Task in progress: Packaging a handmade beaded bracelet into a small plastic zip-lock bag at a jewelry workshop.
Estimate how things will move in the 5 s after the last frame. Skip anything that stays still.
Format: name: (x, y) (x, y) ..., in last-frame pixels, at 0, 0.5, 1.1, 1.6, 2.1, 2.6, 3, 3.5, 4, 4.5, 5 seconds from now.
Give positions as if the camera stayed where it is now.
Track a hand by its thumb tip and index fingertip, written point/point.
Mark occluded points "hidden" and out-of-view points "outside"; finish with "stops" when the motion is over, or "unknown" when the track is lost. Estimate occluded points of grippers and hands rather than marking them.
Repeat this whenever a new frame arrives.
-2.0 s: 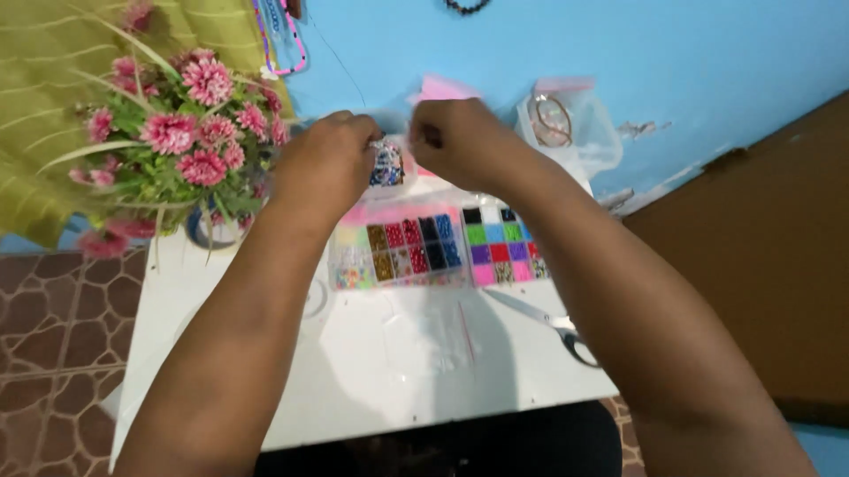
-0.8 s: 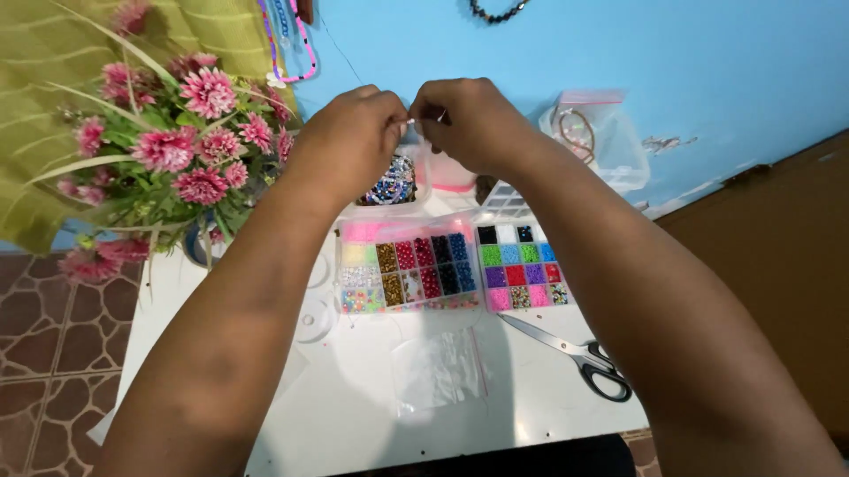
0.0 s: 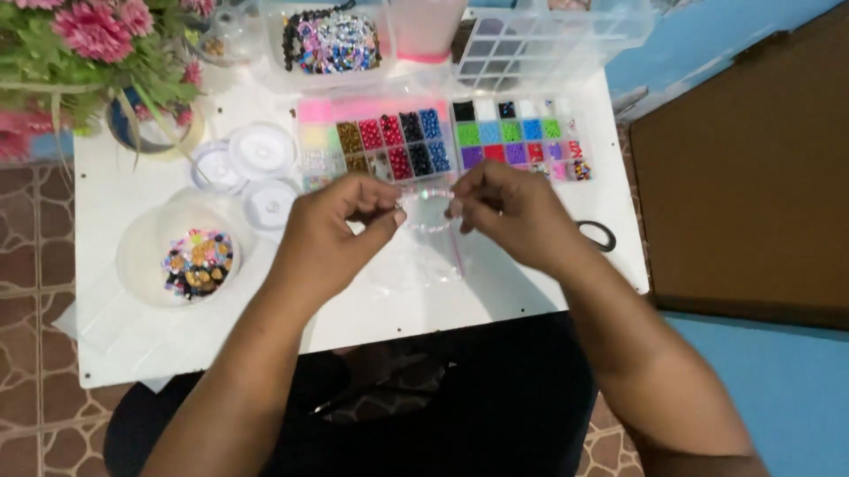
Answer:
pink beaded bracelet with pink charm: (427, 211) (418, 251) stops
clear crystal beaded bracelet: hidden hidden hidden hidden hidden outside (415, 101) (417, 246) (418, 260) stops
left hand: (395, 218)/(396, 196) (393, 254)/(395, 250) (355, 109)/(349, 107) (328, 30)/(323, 11) (334, 14)/(338, 11) outside (388, 101)/(403, 48) (398, 245)/(404, 236) (400, 246)/(407, 240) (330, 12)/outside (339, 26)/(341, 38)
right hand: (465, 210)/(455, 192) (442, 245)/(441, 238) (442, 125)/(444, 117) (374, 20)/(366, 29) (373, 11)/(372, 26) outside (448, 61)/(440, 60) (440, 244)/(437, 233) (436, 248)/(434, 237) (413, 35)/(406, 43) outside

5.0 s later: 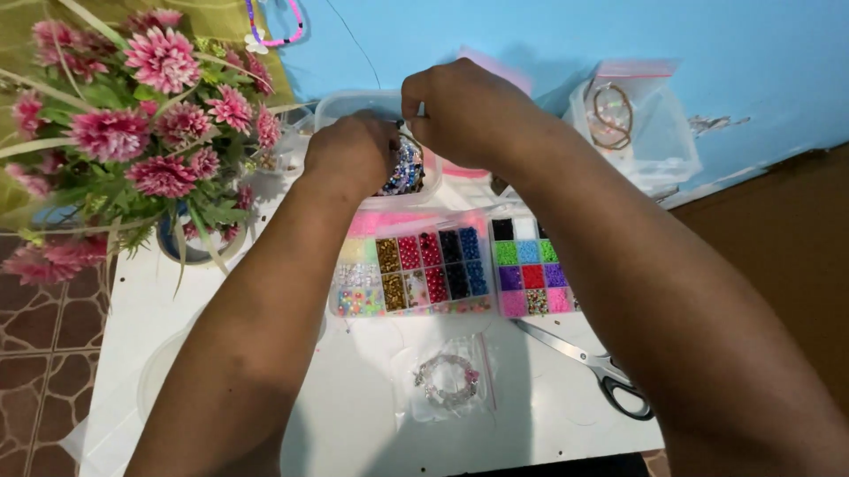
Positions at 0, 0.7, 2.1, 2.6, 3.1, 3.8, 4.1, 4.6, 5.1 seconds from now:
pink beaded bracelet with pink charm: (447, 376) (447, 376) hidden (445, 378) (452, 387) (450, 358) (455, 324) (479, 337) (509, 350)
clear crystal beaded bracelet: (447, 382) (447, 382) (447, 382) (443, 375) (449, 379) (448, 355) (453, 322) (478, 337) (508, 351)
lilac and white beaded bracelet: hidden (406, 112) (446, 377) (445, 379) (452, 392) (450, 361) (455, 327) (479, 339) (509, 352)
left hand: (387, 148)/(387, 155) (383, 94)/(392, 97) (436, 388)/(435, 365) (442, 391)/(434, 363) (408, 325)/(472, 325) (439, 335)/(458, 298) (462, 347)/(467, 289) (452, 367)/(461, 317) (430, 381)/(422, 372)
right hand: (424, 120)/(411, 126) (429, 107)/(404, 79) (462, 371)/(463, 360) (466, 386)/(470, 374) (483, 411)/(488, 396) (468, 356)/(456, 335) (508, 337)/(474, 296) (499, 325)/(483, 300) (506, 355)/(496, 333)

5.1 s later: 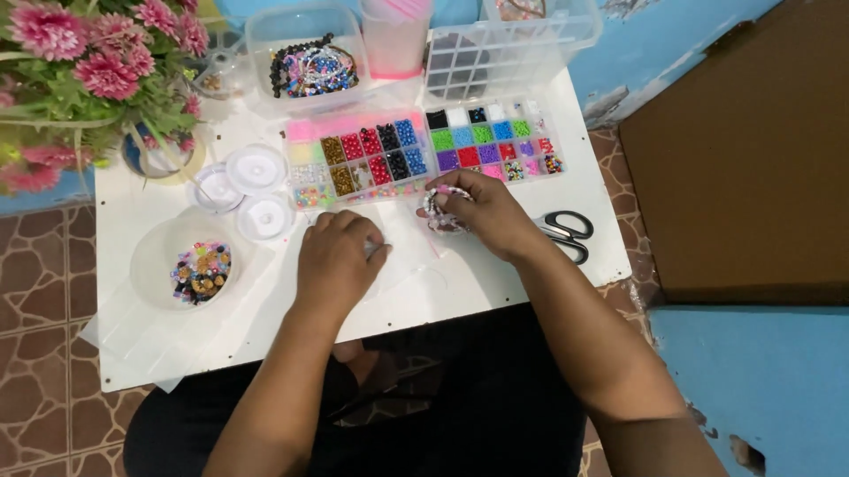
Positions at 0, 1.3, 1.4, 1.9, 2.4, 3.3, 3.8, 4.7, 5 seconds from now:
small clear zip-lock bag: (405, 252) (377, 123) (399, 96) (378, 52) (351, 9) (378, 11) outside outside outside
pink beaded bracelet with pink charm: (444, 209) (413, 231) stops
clear crystal beaded bracelet: (444, 211) (415, 241) stops
lilac and white beaded bracelet: (444, 211) (415, 238) stops
left hand: (385, 251)/(377, 246) (391, 162)/(382, 167) (404, 152)/(400, 158) (396, 51)/(383, 88) (360, 35)/(368, 60) (402, 90)/(395, 88) (386, 68)/(364, 59) (384, 61)/(366, 37) (384, 61)/(393, 38)
right hand: (434, 203)/(425, 189) (417, 144)/(399, 125) (412, 135)/(411, 110) (392, 86)/(406, 97) (378, 77)/(384, 68) (403, 64)/(413, 83) (399, 61)/(406, 63) (401, 40)/(410, 63) (404, 36)/(407, 53)

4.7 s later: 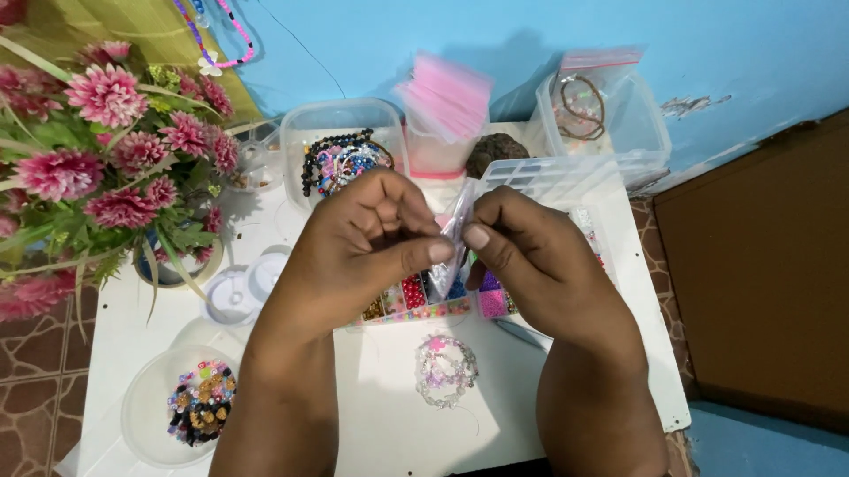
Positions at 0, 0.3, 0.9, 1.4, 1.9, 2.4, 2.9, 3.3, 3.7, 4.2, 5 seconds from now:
small clear zip-lock bag: (455, 236) (455, 236) (461, 229) (459, 224) (452, 221) (453, 248) (466, 251) (464, 238) (462, 251) (472, 246) (464, 219)
left hand: (445, 250)/(426, 221) (444, 243)/(456, 211) (453, 241)/(455, 225) (446, 223)/(447, 220) (439, 233)/(442, 229) (454, 227)/(423, 259) (464, 235)/(427, 264) (479, 250)/(421, 270) (467, 238)/(444, 276) (472, 230)/(467, 284) (444, 237)/(421, 249)
right hand: (470, 231)/(476, 249) (473, 226)/(473, 238) (464, 225)/(475, 238) (474, 221)/(472, 237) (467, 238)/(458, 231) (456, 243)/(465, 260) (476, 246)/(487, 267) (469, 256)/(477, 277) (466, 254)/(489, 279) (483, 247)/(480, 265) (497, 236)/(505, 255)

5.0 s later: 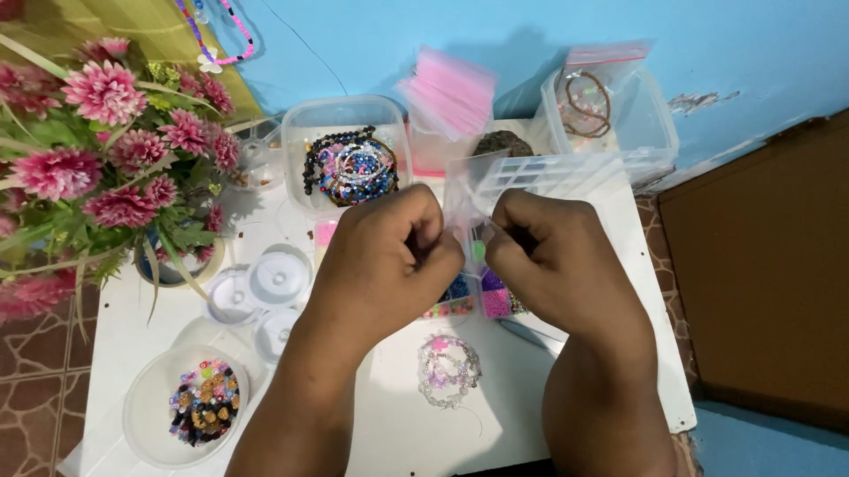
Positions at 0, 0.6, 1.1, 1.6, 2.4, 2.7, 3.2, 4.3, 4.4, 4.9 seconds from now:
small clear zip-lock bag: (467, 219) (478, 258) (451, 243) (452, 263) (471, 290) (463, 290) (453, 261) (422, 376) (416, 376) (408, 400)
left hand: (446, 237)/(423, 249) (523, 324)/(497, 169) (492, 290)/(470, 183) (493, 315)/(489, 187) (457, 255)/(425, 265) (467, 271)/(434, 256) (479, 284)/(469, 159) (453, 418)/(439, 323) (446, 423)/(429, 336) (426, 430)/(418, 366)
right hand: (501, 236)/(509, 255) (502, 244)/(520, 239) (492, 293)/(479, 251) (493, 276)/(483, 279) (506, 265)/(497, 269) (506, 262)/(499, 269) (491, 264)/(485, 264) (494, 360)/(482, 336) (483, 365)/(475, 341) (459, 352)/(465, 339)

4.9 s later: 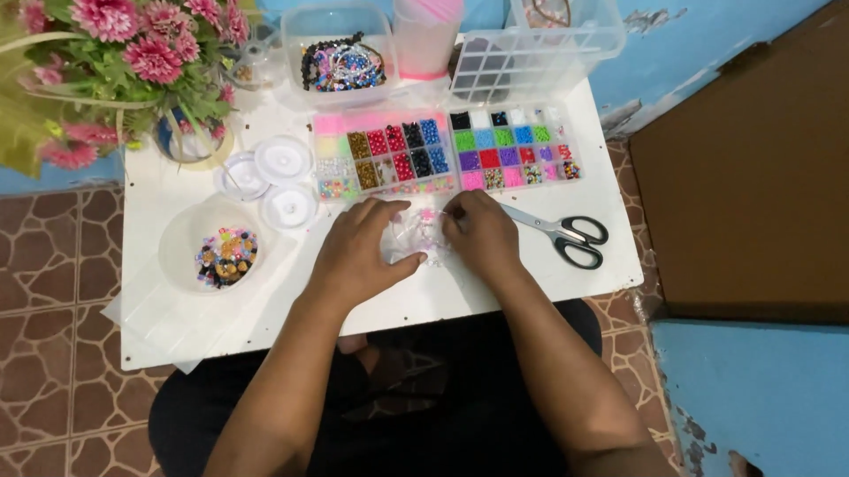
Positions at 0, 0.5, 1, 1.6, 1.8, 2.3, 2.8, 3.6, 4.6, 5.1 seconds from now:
small clear zip-lock bag: (401, 235) (417, 227) (414, 216) (410, 215) (409, 215) (399, 212) (395, 223) (397, 216) (390, 207) (389, 205)
pink beaded bracelet with pink charm: (431, 225) (448, 208) (408, 202) (402, 208) (401, 208) (398, 211) (402, 214) (401, 220) (390, 229) (390, 228)
left hand: (417, 259)/(408, 205) (438, 244)/(415, 193) (442, 228)/(400, 180) (436, 226)/(391, 183) (440, 225)/(391, 187) (426, 209)/(385, 181) (388, 199)/(386, 208) (381, 185)/(419, 185) (353, 164)/(407, 168) (350, 164)/(401, 171)
right hand: (444, 221)/(449, 212) (470, 200)/(469, 188) (424, 182)/(414, 178) (415, 191)/(404, 181) (412, 196)/(407, 186) (412, 207)/(402, 195) (417, 180)/(407, 181) (415, 178)/(406, 179) (439, 222)/(435, 207) (453, 217)/(452, 205)

